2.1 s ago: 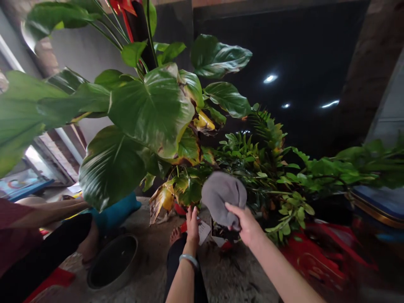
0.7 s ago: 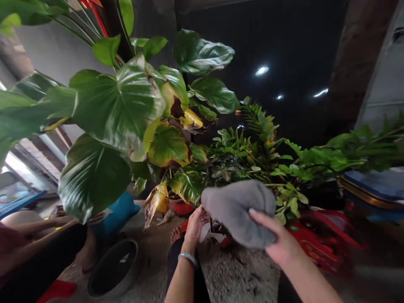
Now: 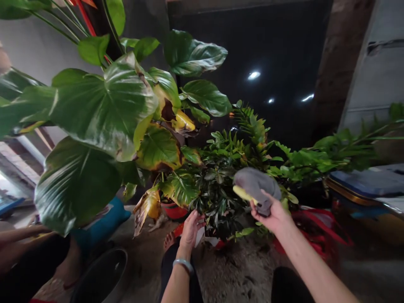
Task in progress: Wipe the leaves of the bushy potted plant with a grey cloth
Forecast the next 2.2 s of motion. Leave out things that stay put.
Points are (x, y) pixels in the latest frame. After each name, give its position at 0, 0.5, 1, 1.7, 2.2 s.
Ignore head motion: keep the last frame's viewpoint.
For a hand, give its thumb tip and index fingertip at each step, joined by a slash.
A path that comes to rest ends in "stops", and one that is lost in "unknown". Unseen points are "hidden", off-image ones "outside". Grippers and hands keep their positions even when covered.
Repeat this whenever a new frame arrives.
grey cloth: (256, 188) (271, 176) (272, 175) (249, 208) (243, 198)
right hand: (257, 194)/(259, 196) (269, 188)/(271, 190) (269, 184)/(268, 186) (247, 211)/(249, 214) (244, 203)/(245, 206)

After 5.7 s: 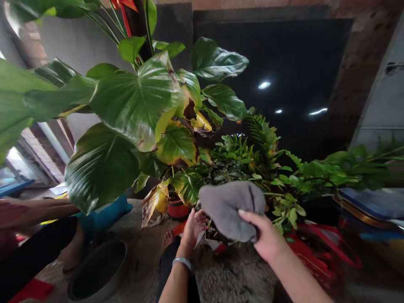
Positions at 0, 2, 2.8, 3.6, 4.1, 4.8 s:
grey cloth: (232, 207) (245, 243) (253, 265) (240, 260) (239, 232) (219, 222)
left hand: (194, 206)/(205, 210) (213, 219)/(219, 227) (243, 250)/(234, 237) (220, 225)/(221, 233) (196, 204)/(199, 208) unknown
right hand: (238, 212)/(239, 203) (255, 242)/(257, 246) (254, 274)/(252, 258) (238, 265)/(236, 266) (241, 237)/(249, 243) (220, 221)/(226, 226)

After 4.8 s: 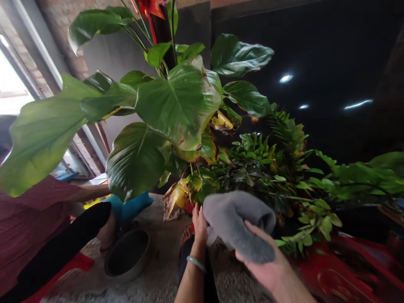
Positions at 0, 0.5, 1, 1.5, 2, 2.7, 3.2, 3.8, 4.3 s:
grey cloth: (239, 222) (226, 207) (221, 214) (226, 216) (230, 235) (248, 184) (262, 196) (259, 181) (283, 190)
right hand: (240, 221)/(247, 227) (227, 207)/(231, 208) (225, 209)/(229, 210) (229, 213)/(233, 211) (231, 226)/(236, 224) (248, 192)/(251, 187) (263, 200)/(266, 195) (256, 190)/(262, 187) (283, 195)/(286, 192)

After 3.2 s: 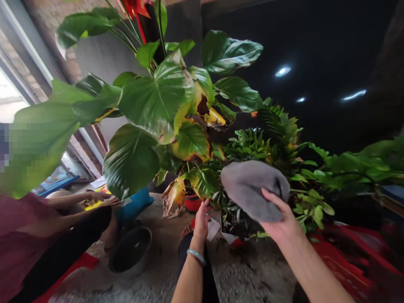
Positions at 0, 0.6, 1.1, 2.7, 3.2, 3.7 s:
grey cloth: (255, 189) (251, 175) (274, 182) (323, 189) (303, 195) (281, 207)
right hand: (256, 193)/(259, 187) (249, 183)/(255, 180) (274, 187)/(277, 184) (327, 190)/(330, 186) (308, 203)/(311, 198) (298, 211)/(298, 198)

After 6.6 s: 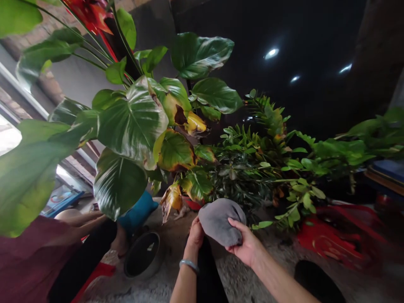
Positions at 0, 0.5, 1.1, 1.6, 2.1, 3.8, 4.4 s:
grey cloth: (222, 221) (235, 226) (250, 228) (263, 197) (274, 193) (267, 195) (270, 222)
left hand: (210, 217)/(209, 213) (233, 233)/(231, 230) (260, 241)/(252, 237) (268, 204)/(255, 191) (279, 193)/(269, 187) (272, 194)/(265, 190) (271, 213)/(264, 204)
right hand: (225, 215)/(229, 219) (240, 236)/(239, 232) (251, 241)/(257, 239) (287, 211)/(290, 210) (290, 204)/(287, 204) stops

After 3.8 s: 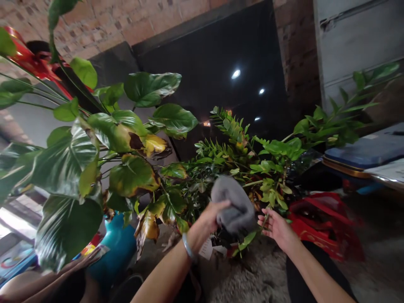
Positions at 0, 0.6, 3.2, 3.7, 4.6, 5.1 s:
grey cloth: (233, 205) (238, 233) (227, 233) (232, 249) (186, 239) (181, 226)
left hand: (235, 202)/(233, 200) (236, 223)/(234, 214) (216, 224)/(214, 212) (214, 239)/(212, 226) (185, 240)/(180, 228) (182, 231)/(179, 226)
right hand: (264, 209)/(264, 210) (262, 208)/(261, 209) (258, 207)/(256, 204) stops

